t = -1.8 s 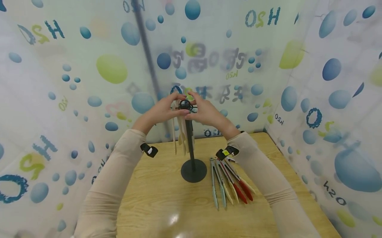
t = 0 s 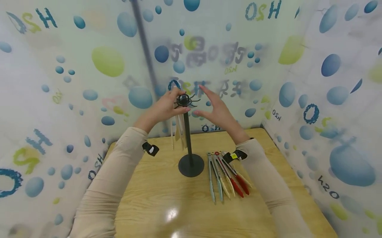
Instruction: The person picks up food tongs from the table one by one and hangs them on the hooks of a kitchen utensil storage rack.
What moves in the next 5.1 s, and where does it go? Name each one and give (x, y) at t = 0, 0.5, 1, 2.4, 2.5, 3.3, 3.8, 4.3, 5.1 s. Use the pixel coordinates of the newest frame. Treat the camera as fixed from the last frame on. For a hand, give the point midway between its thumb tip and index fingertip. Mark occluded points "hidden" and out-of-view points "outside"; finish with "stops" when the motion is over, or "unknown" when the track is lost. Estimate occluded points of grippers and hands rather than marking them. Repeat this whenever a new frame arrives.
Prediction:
cream-tipped food tongs: (238, 171) (238, 171) (242, 167) (239, 158) (239, 157) (221, 127) (207, 118) (204, 120) (199, 122)
right hand: (194, 99) (220, 138) (225, 161) (226, 152) (227, 149) (218, 118) (204, 106) (201, 107) (196, 110)

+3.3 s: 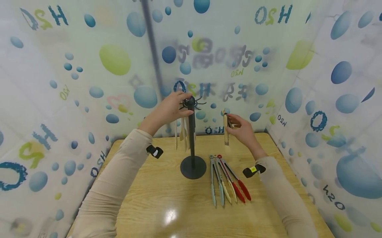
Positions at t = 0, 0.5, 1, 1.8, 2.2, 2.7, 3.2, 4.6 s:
cream-tipped food tongs: (227, 131) (214, 121) (211, 123) (205, 125) (203, 125) (201, 125) stops
right hand: (223, 121) (210, 109) (207, 109) (202, 112) (201, 112) (202, 111) (216, 132) (229, 171)

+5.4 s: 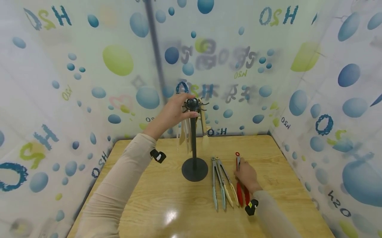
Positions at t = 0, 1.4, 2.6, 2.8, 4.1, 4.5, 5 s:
red food tongs: (242, 181) (227, 126) (217, 132) (216, 133) (211, 132) stops
right hand: (235, 167) (219, 115) (209, 121) (208, 121) (206, 123) stops

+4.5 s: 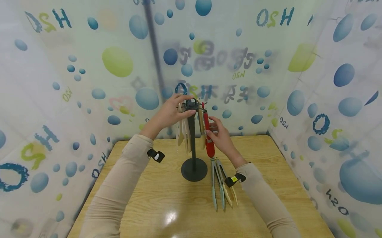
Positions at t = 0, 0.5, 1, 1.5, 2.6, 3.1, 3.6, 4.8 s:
cream-tipped food tongs: (227, 184) (227, 184) (227, 184) (227, 184) (226, 184) (227, 183) (234, 183) (231, 147)
right hand: (205, 123) (203, 123) (202, 123) (204, 123) (221, 177) (223, 180) (228, 174) (228, 144)

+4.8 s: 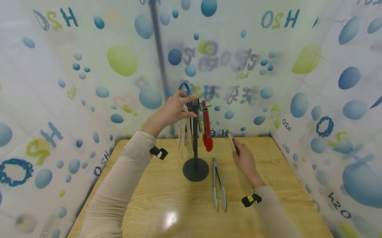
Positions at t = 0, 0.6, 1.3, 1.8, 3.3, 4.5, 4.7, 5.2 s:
cream-tipped food tongs: (234, 147) (231, 133) (223, 122) (221, 124) (212, 129) (208, 129) stops
right hand: (231, 145) (227, 129) (219, 120) (217, 123) (209, 128) stops

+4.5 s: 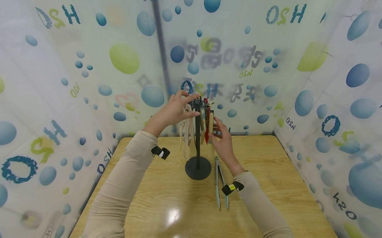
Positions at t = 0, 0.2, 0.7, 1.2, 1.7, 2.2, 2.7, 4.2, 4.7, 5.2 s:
light blue food tongs: (221, 184) (221, 184) (221, 184) (221, 184) (220, 183) (226, 184) (236, 185) (229, 129) (226, 129) (225, 129)
right hand: (208, 125) (208, 125) (210, 126) (215, 153) (213, 181) (221, 183) (231, 176) (225, 127) (220, 126) (219, 127)

